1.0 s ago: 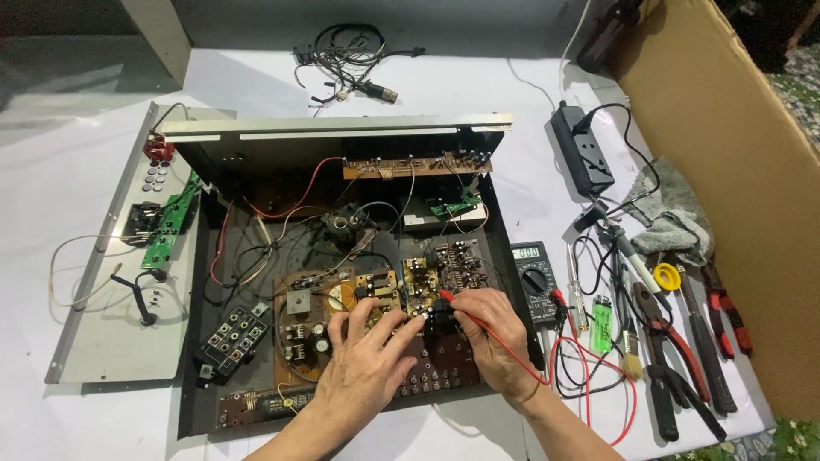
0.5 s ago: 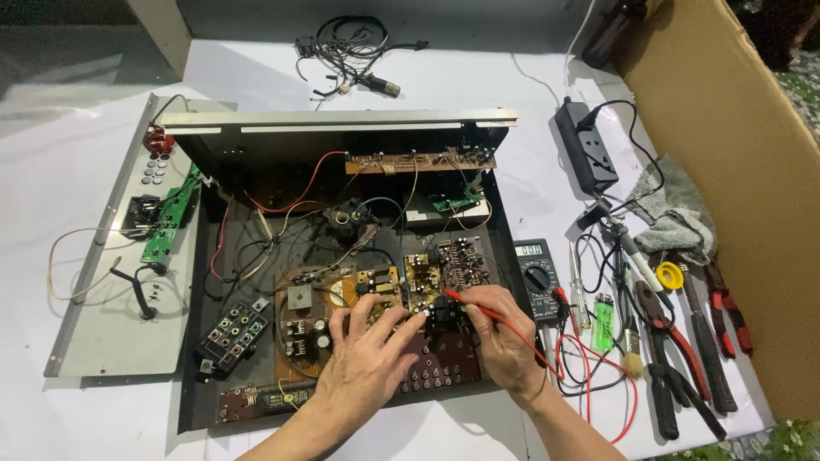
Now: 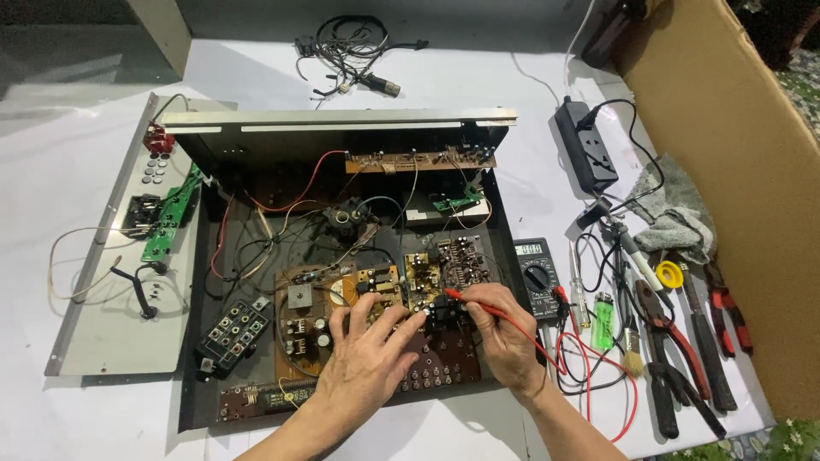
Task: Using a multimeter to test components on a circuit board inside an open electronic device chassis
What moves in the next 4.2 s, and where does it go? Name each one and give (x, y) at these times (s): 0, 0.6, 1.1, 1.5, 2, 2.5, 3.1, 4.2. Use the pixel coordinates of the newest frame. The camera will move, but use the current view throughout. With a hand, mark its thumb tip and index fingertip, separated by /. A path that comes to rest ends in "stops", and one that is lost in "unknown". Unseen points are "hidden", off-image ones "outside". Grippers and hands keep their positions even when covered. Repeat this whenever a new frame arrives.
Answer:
red multimeter test probe: (475, 303) (472, 300) (472, 298) (472, 298) (472, 300) (505, 305) (483, 392) (545, 270)
left hand: (412, 359)/(419, 315) (412, 359)/(418, 316) (412, 359)/(418, 316) (412, 358)/(418, 315) (413, 357)/(419, 313) (413, 359)/(416, 314) (447, 388)/(436, 380) (457, 253)/(454, 247)
right hand: (471, 306)/(463, 298) (471, 303)/(461, 295) (472, 300)/(462, 293) (472, 301)/(462, 293) (470, 302)/(461, 295) (516, 305)/(505, 301) (476, 387)/(465, 384) (535, 267)/(523, 254)

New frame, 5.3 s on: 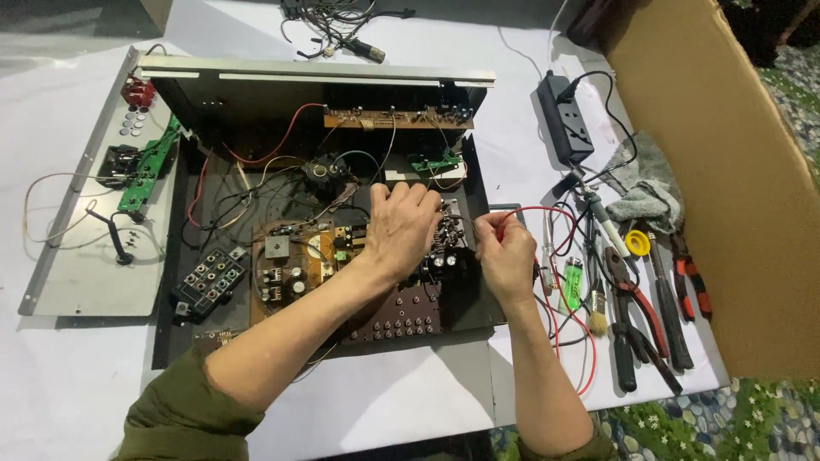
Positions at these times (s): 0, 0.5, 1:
red multimeter test probe: (500, 220) (541, 213) (648, 165)
left hand: (437, 217)/(431, 211) (445, 230)/(445, 223) (437, 230)/(429, 224)
right hand: (482, 224)/(475, 224) (534, 211)/(531, 209) (677, 181)/(665, 175)

